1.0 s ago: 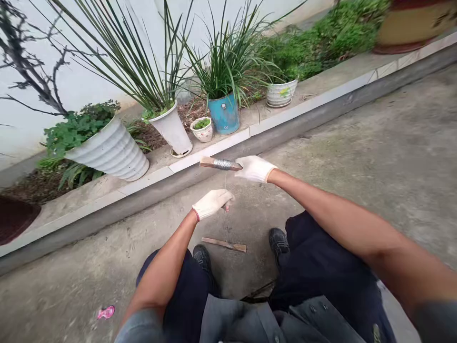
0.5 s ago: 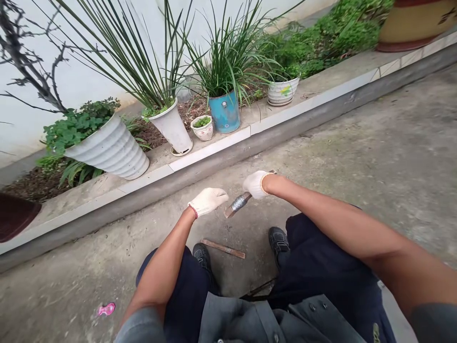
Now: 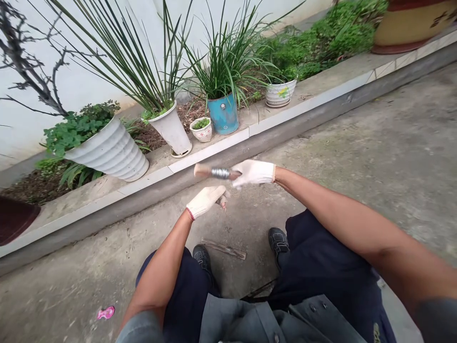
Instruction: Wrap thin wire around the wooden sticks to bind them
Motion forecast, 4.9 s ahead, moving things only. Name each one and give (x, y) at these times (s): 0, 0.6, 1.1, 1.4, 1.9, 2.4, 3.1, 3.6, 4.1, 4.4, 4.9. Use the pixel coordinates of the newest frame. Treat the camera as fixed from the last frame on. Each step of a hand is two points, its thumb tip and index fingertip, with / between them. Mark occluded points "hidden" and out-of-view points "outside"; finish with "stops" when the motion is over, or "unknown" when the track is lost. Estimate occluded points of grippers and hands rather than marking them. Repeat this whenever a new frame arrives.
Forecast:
wooden stick with a thick wire coil: (228, 174) (244, 190) (229, 166) (239, 178) (236, 188) (242, 182) (231, 168) (244, 188) (237, 186) (231, 167) (244, 202)
left hand: (227, 188)/(229, 197) (225, 195)/(224, 203) (228, 190)/(230, 200) (226, 196)/(229, 201) (227, 195)/(225, 205) (228, 197)/(228, 204) (228, 191)/(230, 199) (227, 197)/(227, 205) (229, 193)/(227, 202) (229, 194)/(233, 201) (224, 200)/(221, 208)
right hand: (235, 187)/(235, 184) (252, 190)/(248, 190) (234, 178)/(234, 177) (248, 181)/(245, 180) (246, 197)/(246, 193) (250, 184)/(247, 183) (236, 181)/(235, 178) (250, 189)/(247, 188) (248, 197)/(247, 193) (238, 175)/(238, 173) (257, 203)/(252, 202)

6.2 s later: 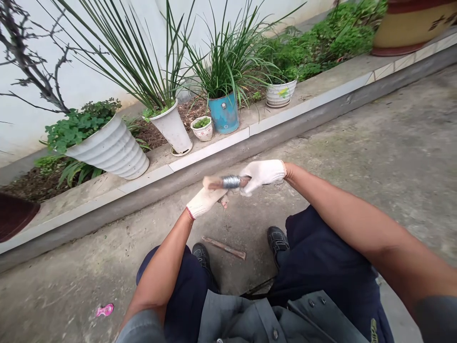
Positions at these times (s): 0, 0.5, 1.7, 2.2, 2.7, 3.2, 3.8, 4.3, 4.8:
wooden stick with a thick wire coil: (238, 181) (234, 175) (236, 176) (249, 206) (234, 175) (245, 191) (231, 167) (246, 198) (233, 172)
left hand: (230, 190)/(230, 198) (229, 195)/(228, 203) (231, 199)/(230, 206) (234, 206)/(227, 213) (228, 196)/(229, 203) (229, 199)/(227, 206) (232, 193)/(235, 198) (230, 200)/(228, 207) (231, 190)/(234, 196)
right hand: (246, 195)/(245, 192) (246, 178)/(242, 177) (247, 179)/(243, 178) (263, 210)/(259, 207) (246, 180)/(243, 178) (254, 191)/(250, 191) (239, 178)/(239, 177) (256, 200)/(252, 198) (239, 185)/(240, 183)

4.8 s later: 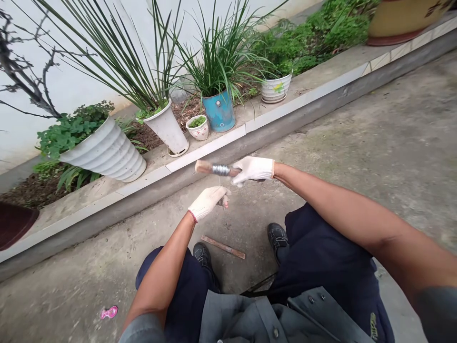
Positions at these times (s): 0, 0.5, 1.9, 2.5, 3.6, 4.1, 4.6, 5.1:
wooden stick with a thick wire coil: (229, 171) (242, 188) (243, 204) (232, 175) (231, 169) (242, 202) (227, 160) (241, 199)
left hand: (227, 190)/(230, 196) (227, 198)/(226, 207) (223, 202)/(225, 206) (227, 197)/(228, 203) (230, 197)/(229, 206) (222, 195)/(221, 204) (230, 196)/(233, 202) (221, 193)/(221, 202)
right hand: (235, 185)/(236, 183) (247, 190)/(244, 189) (258, 205)/(255, 203) (242, 179)/(239, 177) (241, 172)/(239, 171) (257, 203)/(255, 201) (233, 169)/(234, 167) (254, 199)/(250, 199)

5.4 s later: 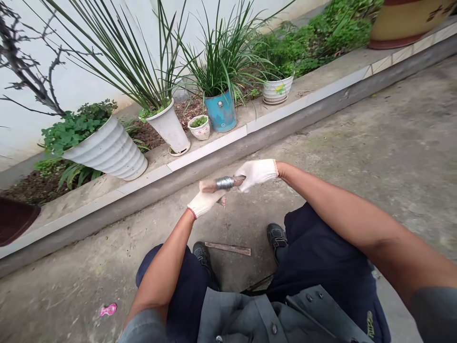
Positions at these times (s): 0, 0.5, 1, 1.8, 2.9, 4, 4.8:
wooden stick with a thick wire coil: (233, 181) (240, 174) (241, 195) (235, 170) (243, 180) hidden (226, 161)
flat wooden stick with little wire: (228, 248) (228, 245) (229, 244) (231, 245) (234, 251) (245, 258) (249, 256)
right hand: (243, 191)/(243, 188) (248, 178)/(245, 177) (255, 201)/(252, 198) (242, 174)/(241, 172) (247, 183)/(246, 181) unknown

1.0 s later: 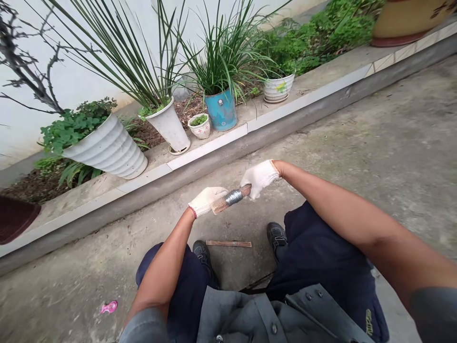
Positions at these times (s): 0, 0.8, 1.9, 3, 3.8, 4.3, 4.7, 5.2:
wooden stick with a thick wire coil: (241, 193) (235, 168) (243, 179) hidden (226, 159) (245, 185) (226, 175) (245, 175)
flat wooden stick with little wire: (229, 243) (231, 243) (234, 250) (245, 256) (248, 254) (254, 253) (259, 250) (260, 246)
right hand: (255, 199)/(252, 197) (242, 173)/(241, 170) (247, 182)/(246, 179) unknown

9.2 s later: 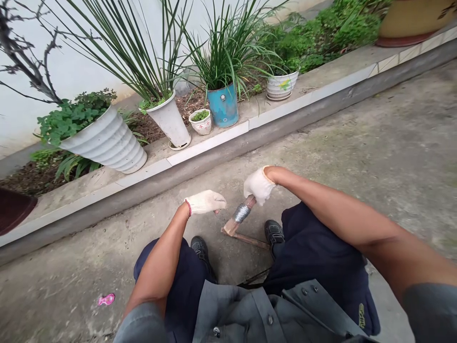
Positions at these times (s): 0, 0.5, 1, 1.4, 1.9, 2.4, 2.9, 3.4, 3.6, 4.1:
wooden stick with a thick wire coil: (226, 160) (224, 162) (243, 188) (229, 171) (240, 175) (250, 178) (224, 160) (247, 195) (239, 199) (232, 164)
flat wooden stick with little wire: (246, 239) (241, 228) (244, 224) (243, 223) (246, 216) (245, 216) (243, 216) (243, 219) (243, 220) (240, 224)
left hand: (227, 201)/(226, 200) (224, 195)/(224, 202) (223, 190)/(222, 198) (225, 185)/(228, 193) (225, 194)/(227, 201) (224, 194)/(219, 202) (223, 184)/(224, 193) (224, 195)/(219, 203) (227, 194)/(224, 201) (228, 195)/(230, 203)

